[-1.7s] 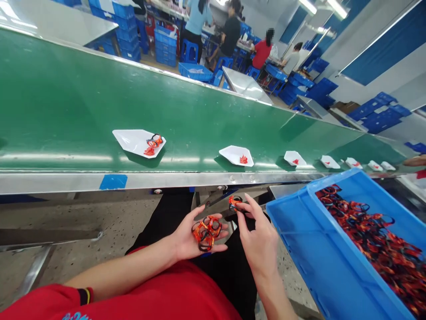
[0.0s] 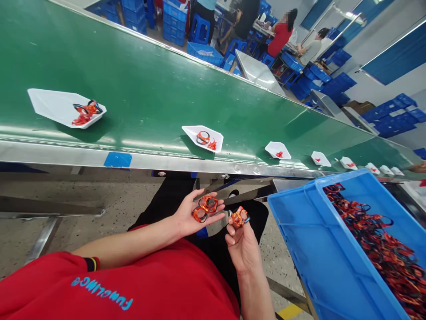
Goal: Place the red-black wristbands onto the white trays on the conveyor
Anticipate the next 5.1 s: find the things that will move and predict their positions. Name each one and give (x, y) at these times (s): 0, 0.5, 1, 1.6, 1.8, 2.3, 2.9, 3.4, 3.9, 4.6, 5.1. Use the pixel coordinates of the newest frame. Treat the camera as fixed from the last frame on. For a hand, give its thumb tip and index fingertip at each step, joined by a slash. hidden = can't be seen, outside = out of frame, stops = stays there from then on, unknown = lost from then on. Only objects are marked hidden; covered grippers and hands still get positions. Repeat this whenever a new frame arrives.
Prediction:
red-black wristband: (238, 217) (231, 210) (264, 152) (245, 144) stops
red-black wristband: hidden hidden hidden hidden (215, 208) (241, 213) (233, 215) (228, 215) (226, 215) (221, 215) (217, 208)
red-black wristband bunch: (206, 207) (205, 210) (203, 206) (205, 209) (202, 214) (203, 212) (202, 218) (209, 221) (206, 223) (203, 228) (202, 224)
left hand: (205, 191)/(215, 194) (205, 192)/(214, 195) (202, 189)/(212, 192) (205, 191)/(219, 193) (206, 192)/(221, 195) (206, 192)/(219, 196) (213, 201)/(215, 207) (224, 217)/(224, 215) (223, 220)/(223, 216) (220, 217)/(222, 214) (218, 209)/(218, 209)
right hand: (243, 213)/(236, 215) (233, 213)/(227, 211) (263, 153)/(259, 153) (218, 211)/(219, 198) (223, 210)/(222, 201) (239, 210)/(236, 204) (233, 211)/(232, 203) (233, 212)/(229, 204) (232, 210)/(230, 205) (241, 213)/(236, 202) (224, 212)/(227, 200)

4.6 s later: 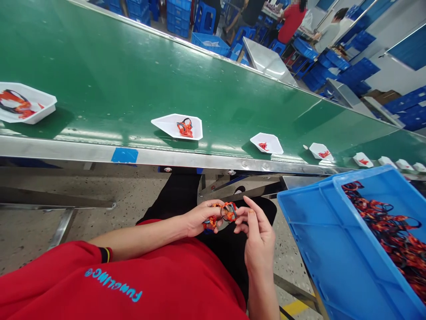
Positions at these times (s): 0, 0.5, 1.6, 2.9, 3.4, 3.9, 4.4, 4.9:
red-black wristband: (228, 212) (225, 205) (232, 139) stops
red-black wristband: hidden hidden (215, 209) (233, 212) (263, 143) (246, 160) (248, 155) (212, 133)
red-black wristband bunch: (210, 224) (209, 220) (210, 222) (209, 226) (210, 207) (213, 205) (210, 204) (211, 200)
left hand: (228, 213)/(229, 211) (225, 205)/(225, 205) (214, 187)/(230, 201) (218, 191)/(234, 206) (209, 189)/(216, 196) (209, 183)/(221, 190) (208, 184)/(218, 191) (202, 178)/(219, 184)
right hand: (249, 211)/(245, 199) (232, 209)/(234, 197) (222, 215)/(222, 200) (237, 212)/(235, 206) (265, 151)/(267, 144) (248, 176)/(250, 163) (249, 160)/(246, 158) (238, 155)/(236, 147)

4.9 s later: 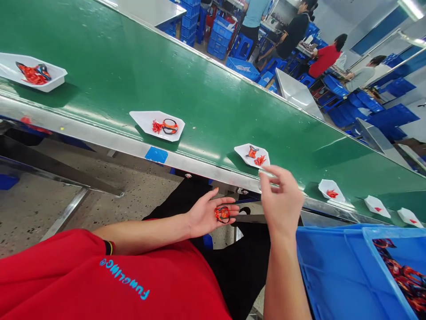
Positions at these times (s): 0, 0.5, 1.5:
red-black wristband bunch: (222, 214) (227, 222) (253, 232)
left hand: (218, 190)/(233, 200) (225, 196)/(241, 207) (224, 194)/(242, 204)
right hand: (261, 176)/(260, 169) (227, 227)/(234, 213) (264, 239)/(260, 221)

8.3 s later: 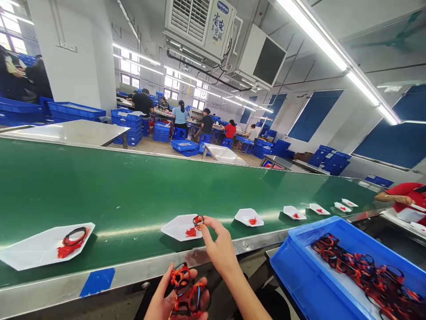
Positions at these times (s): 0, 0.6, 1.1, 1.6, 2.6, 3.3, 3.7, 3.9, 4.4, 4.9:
red-black wristband: (198, 221) (171, 230) (171, 230) (171, 230) (171, 230) (171, 230) (171, 230) (171, 230) hidden hidden
red-black wristband: hidden (198, 291) (241, 275) (231, 234) (180, 223) stops
red-black wristband: hidden hidden hidden hidden (219, 297) (227, 296) (249, 218) (242, 219) stops
red-black wristband: hidden hidden hidden hidden hidden hidden hidden hidden (236, 299) (246, 301)
red-black wristband bunch: (187, 292) (199, 312) hidden hidden (193, 307) (192, 304) (197, 304) (197, 306) outside outside
left hand: (186, 266)/(195, 271) (193, 276)/(201, 269) unknown
right hand: (204, 229)/(200, 225) (206, 280)/(194, 275) (240, 270)/(235, 265) (232, 231)/(229, 229) (225, 305)/(222, 288) (233, 297)/(228, 283) (253, 221)/(252, 212) (232, 254)/(230, 238) (235, 294)/(230, 287) (245, 298)/(235, 288)

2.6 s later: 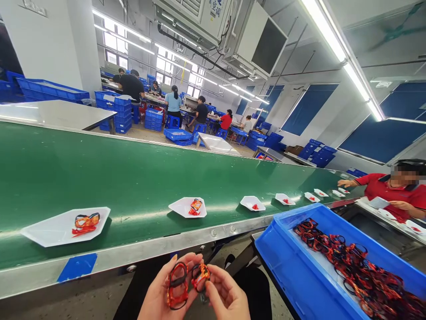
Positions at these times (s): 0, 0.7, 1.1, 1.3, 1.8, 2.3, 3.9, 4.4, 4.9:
red-black wristband: (200, 276) (210, 274) (236, 204) (228, 204) stops
red-black wristband: hidden hidden hidden hidden (219, 277) (229, 278) hidden (229, 203) (229, 203)
red-black wristband bunch: (177, 285) (177, 282) (181, 282) (180, 282) (187, 308) (190, 308) hidden hidden (241, 280)
left hand: (185, 259)/(192, 252) (179, 255)/(190, 251) (189, 254)/(194, 260) (188, 253)/(194, 260) (199, 264)/(208, 272) (204, 271)/(210, 278) unknown
right hand: (208, 282)/(207, 268) (217, 275)/(213, 263) (240, 207)/(240, 199) (218, 237)/(218, 223) (218, 273)/(215, 266) (227, 276)/(220, 267) (235, 219)/(236, 207) unknown

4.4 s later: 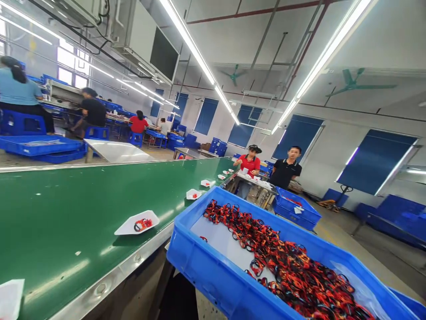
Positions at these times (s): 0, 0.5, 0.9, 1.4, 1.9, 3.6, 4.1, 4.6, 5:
red-black wristband bunch: hidden outside outside outside outside (135, 229) stops
red-black wristband bunch: hidden hidden hidden hidden hidden (244, 226) (243, 236) (227, 236) outside

